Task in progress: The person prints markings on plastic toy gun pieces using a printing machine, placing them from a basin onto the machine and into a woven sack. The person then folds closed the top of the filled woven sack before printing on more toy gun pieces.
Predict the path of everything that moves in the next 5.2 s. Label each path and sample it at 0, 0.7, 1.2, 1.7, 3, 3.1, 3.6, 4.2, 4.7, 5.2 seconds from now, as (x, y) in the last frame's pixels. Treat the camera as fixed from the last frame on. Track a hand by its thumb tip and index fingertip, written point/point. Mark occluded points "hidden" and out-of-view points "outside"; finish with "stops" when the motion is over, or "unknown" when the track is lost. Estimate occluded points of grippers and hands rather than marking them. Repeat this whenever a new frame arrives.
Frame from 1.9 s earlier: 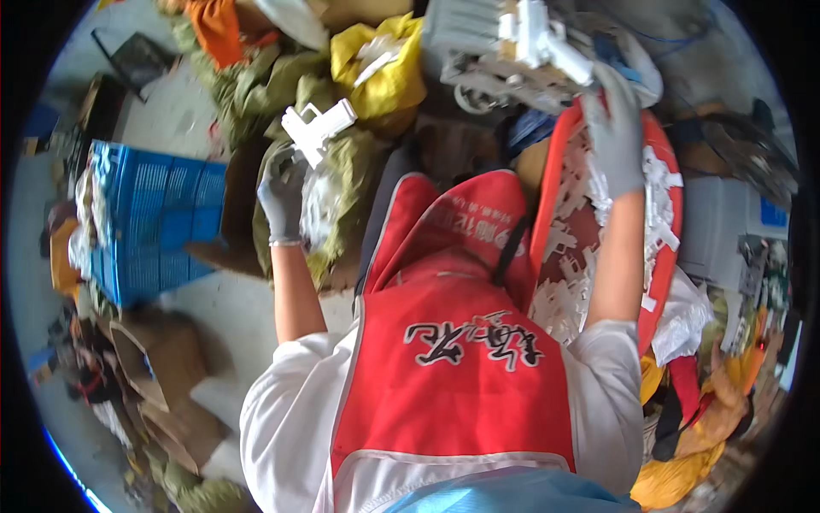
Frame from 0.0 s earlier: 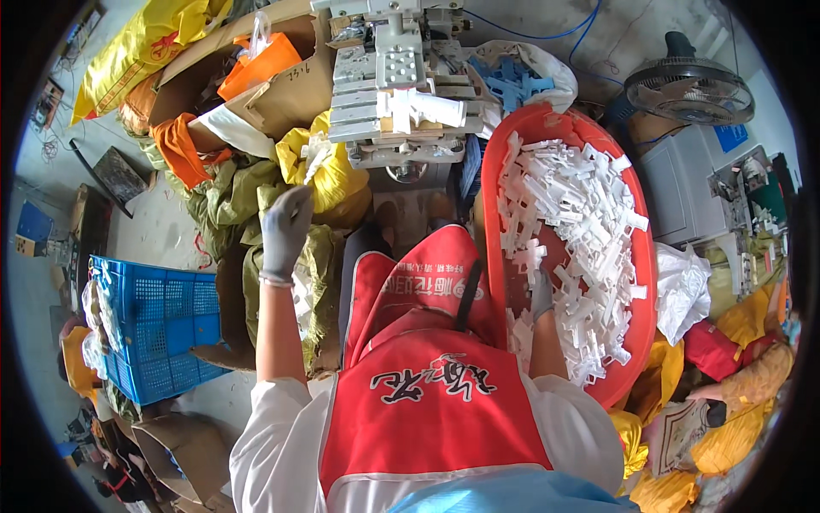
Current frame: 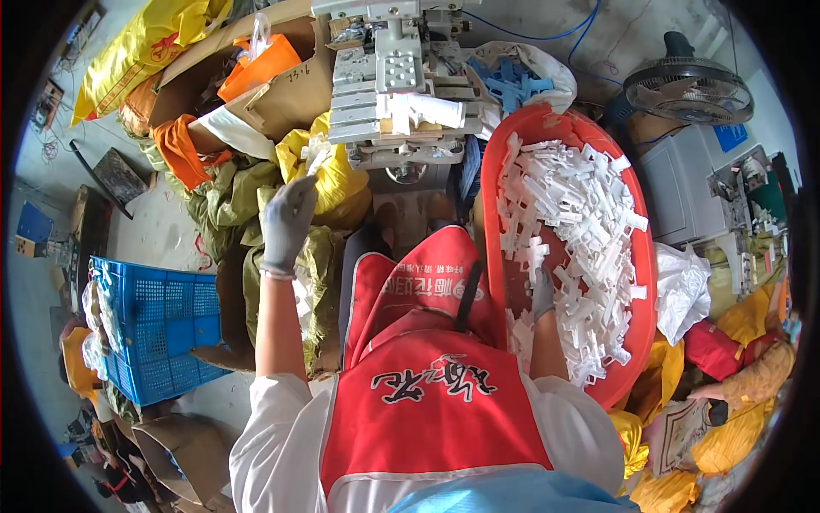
white toy gun piece: (420, 110) (418, 98) (281, 195) (290, 297) hidden hidden hidden hidden hidden hidden
white toy gun piece: (537, 255) (550, 172) (413, 101) (418, 106) (418, 106) (418, 106) (418, 106) (422, 104) (289, 176) (265, 265)
white toy gun piece: hidden hidden hidden hidden hidden (534, 249) (545, 258) (591, 210) (412, 99) (421, 109)
left hand: (311, 193)/(312, 181) (376, 113)/(372, 97) (267, 224)/(261, 219) (259, 292)/(254, 286) (305, 259)/(305, 253) (309, 255)/(310, 248) (322, 184)/(325, 172) (382, 117)/(386, 97) (274, 207)/(268, 199) (263, 291)/(257, 286)
right hand: (538, 268)/(534, 264) (552, 200)/(551, 183) (444, 118)/(427, 95) (571, 257)/(577, 243) (544, 276)/(563, 265) (535, 274)/(550, 256) (546, 282)/(556, 260) (588, 238)/(596, 217) (450, 122)/(432, 95) (538, 202)/(538, 184)

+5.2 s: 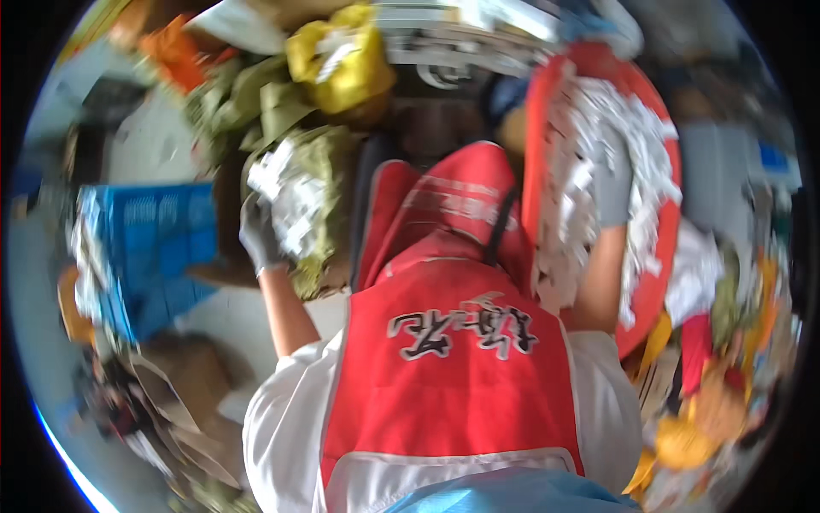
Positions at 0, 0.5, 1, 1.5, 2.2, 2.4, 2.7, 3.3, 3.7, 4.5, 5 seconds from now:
white toy gun piece: (502, 13) (502, 13) (502, 13) (502, 13) (501, 3) outside (321, 55) (284, 153) hidden hidden hidden
white toy gun piece: hidden hidden hidden hidden (603, 182) (626, 120) outside (498, 5) stops
left hand: (266, 200)/(259, 194) (308, 174)/(307, 166) (302, 180)/(302, 174) (328, 136)/(328, 125) (447, 7)/outside (423, 3)/outside (295, 96)/(288, 85) (268, 183)/(262, 177) (285, 182)/(283, 175) (321, 154)/(322, 145) (379, 29)/(382, 10)
right hand: (597, 143)/(599, 124) (564, 218)/(576, 200) (568, 240)/(576, 231) (561, 264)/(562, 245) (610, 210)/(601, 195) (622, 153)/(622, 133) (537, 32)/outside (582, 111)/(585, 92) (569, 233)/(577, 221) (561, 232)/(578, 209) (581, 232)/(593, 223)

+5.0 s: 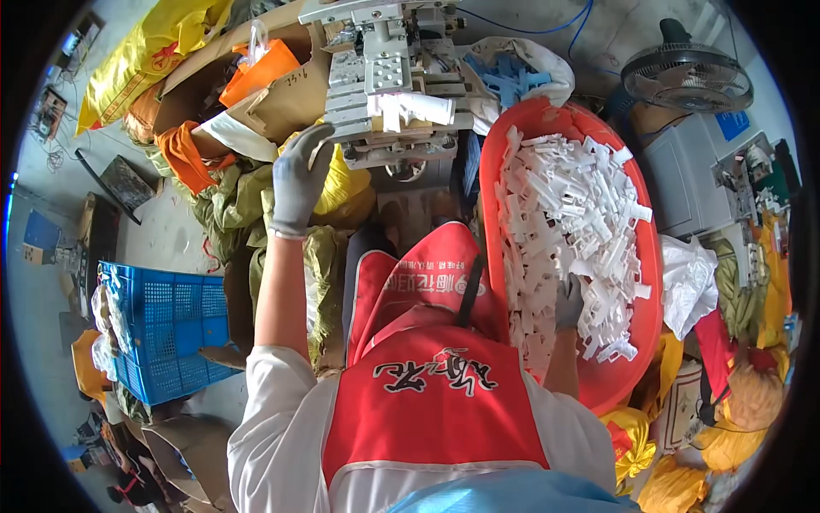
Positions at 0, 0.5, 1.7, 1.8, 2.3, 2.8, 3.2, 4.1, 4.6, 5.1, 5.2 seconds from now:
white toy gun piece: (409, 109) (411, 94) (293, 290) hidden hidden hidden hidden hidden hidden hidden hidden
white toy gun piece: (565, 262) (568, 205) (409, 106) (409, 106) (409, 106) (409, 106) (409, 106) (411, 103) (306, 144) (300, 203) (289, 213)
white toy gun piece: hidden hidden hidden hidden hidden hidden hidden (569, 249) (429, 96) (409, 100) (408, 103)
left hand: (329, 146)/(329, 129) (368, 110)/(366, 94) (275, 298)/(272, 294) (284, 290)/(283, 286) (308, 275)/(307, 268) (319, 278)/(318, 269) (326, 273)/(324, 268) (378, 117)/(380, 97) (290, 176)/(285, 164) (287, 237)/(284, 229) (279, 248)/(275, 239)
right hand: (559, 283)/(570, 271) (567, 230)/(569, 217) (572, 251)/(572, 242) (573, 266)/(573, 261) (537, 239)/(555, 230) (539, 242)/(546, 226) (545, 240)/(557, 227) (585, 253)/(584, 238) (465, 116)/(458, 94) (453, 121)/(448, 89) (498, 141)/(497, 113)

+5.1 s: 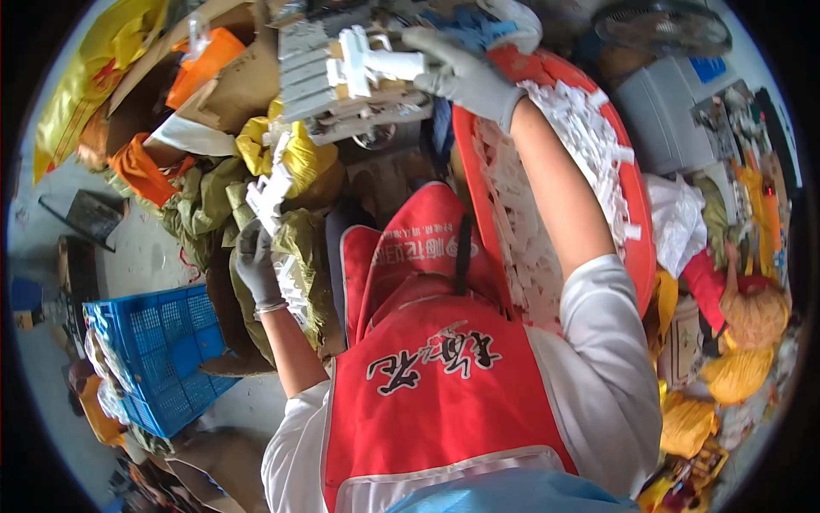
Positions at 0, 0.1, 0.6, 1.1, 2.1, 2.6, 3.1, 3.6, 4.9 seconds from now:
white toy gun piece: (269, 192) (259, 206) (278, 279) hidden hidden hidden hidden hidden hidden
white toy gun piece: (373, 62) (372, 64) (372, 64) (372, 64) (378, 65) (265, 118) (260, 186) (279, 282) hidden
white toy gun piece: hidden hidden hidden hidden (578, 150) (390, 51) (373, 62) stops
left hand: (262, 232)/(256, 224) (255, 244)/(250, 236) (257, 279)/(253, 273) (285, 270)/(282, 262) (334, 85)/(331, 66) (255, 156)/(245, 147) (254, 227)/(248, 219) (247, 287)/(242, 282) (300, 113)/(295, 95)
right hand: (425, 78)/(414, 44) (476, 93)/(471, 65) (529, 227)/(534, 213) (521, 199)/(517, 188) (592, 166)/(591, 147) (426, 69)/(419, 47) (412, 73)/(398, 42) (541, 233)/(545, 222) (530, 197)/(538, 177)

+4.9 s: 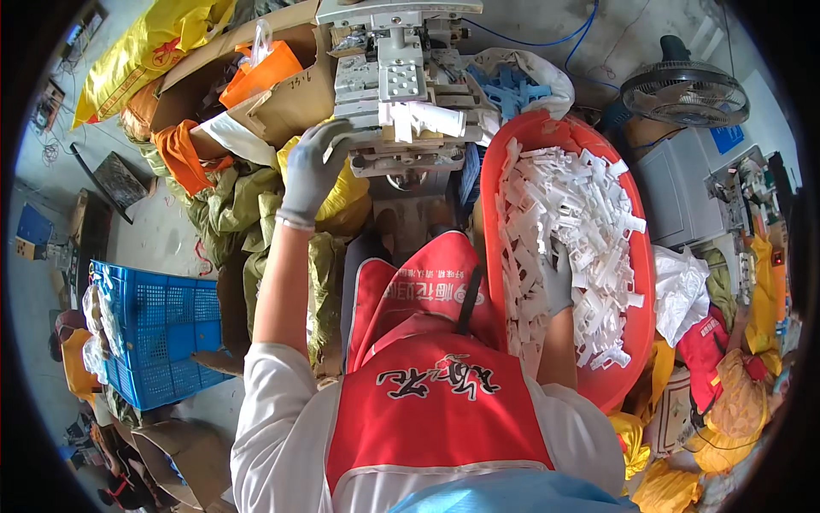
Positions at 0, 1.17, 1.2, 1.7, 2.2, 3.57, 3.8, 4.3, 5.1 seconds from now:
white toy gun piece: (420, 119) (274, 258) (274, 258) (272, 294) hidden hidden hidden hidden hidden
white toy gun piece: (551, 224) (416, 109) (414, 109) (421, 113) stops
left hand: (348, 144)/(346, 127) (269, 279)/(266, 275) (270, 280)/(267, 278) (279, 311)/(274, 305) (368, 240)/(382, 241) (381, 428)/(382, 432) (357, 474)/(358, 464) (354, 438)/(361, 433) (353, 428)/(365, 424)
right hand: (541, 257)/(551, 238) (441, 121)/(425, 102) (440, 122)/(421, 104) (495, 224)/(494, 206) (413, 251)/(376, 241) (543, 298)/(551, 279) (500, 407)/(484, 400) (498, 421)/(498, 420) outside/(455, 497)

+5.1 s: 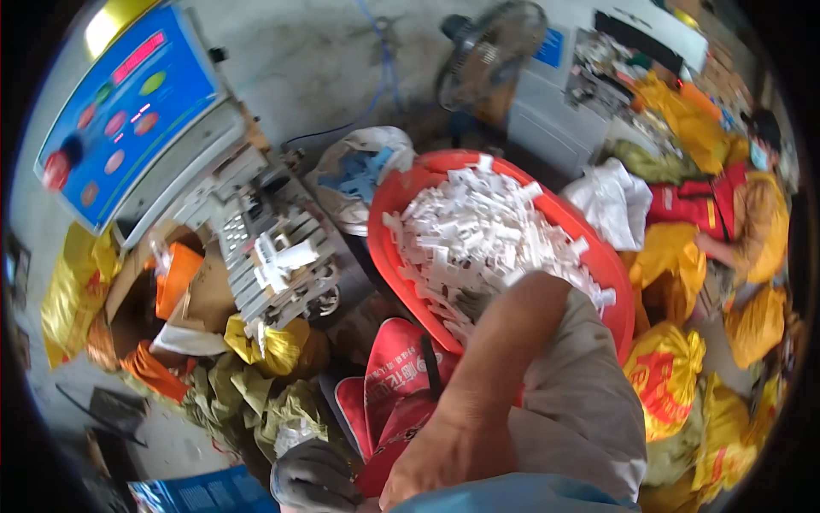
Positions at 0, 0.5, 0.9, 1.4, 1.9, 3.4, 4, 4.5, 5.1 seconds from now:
left hand: (334, 502)/(346, 497) (360, 502)/(369, 493) (359, 500)/(362, 489) (387, 428)/(391, 423) (415, 465)/(436, 446) (374, 438)/(398, 426) (371, 434)/(394, 424) (372, 444)/(395, 429) (368, 441)/(387, 426)
right hand: outside outside/(450, 507) (438, 509)/(440, 491) (420, 503)/(424, 487) (431, 490)/(434, 475) (390, 261)/(370, 273) (404, 254)/(368, 268) (396, 289)/(388, 266) (430, 350)/(435, 347)

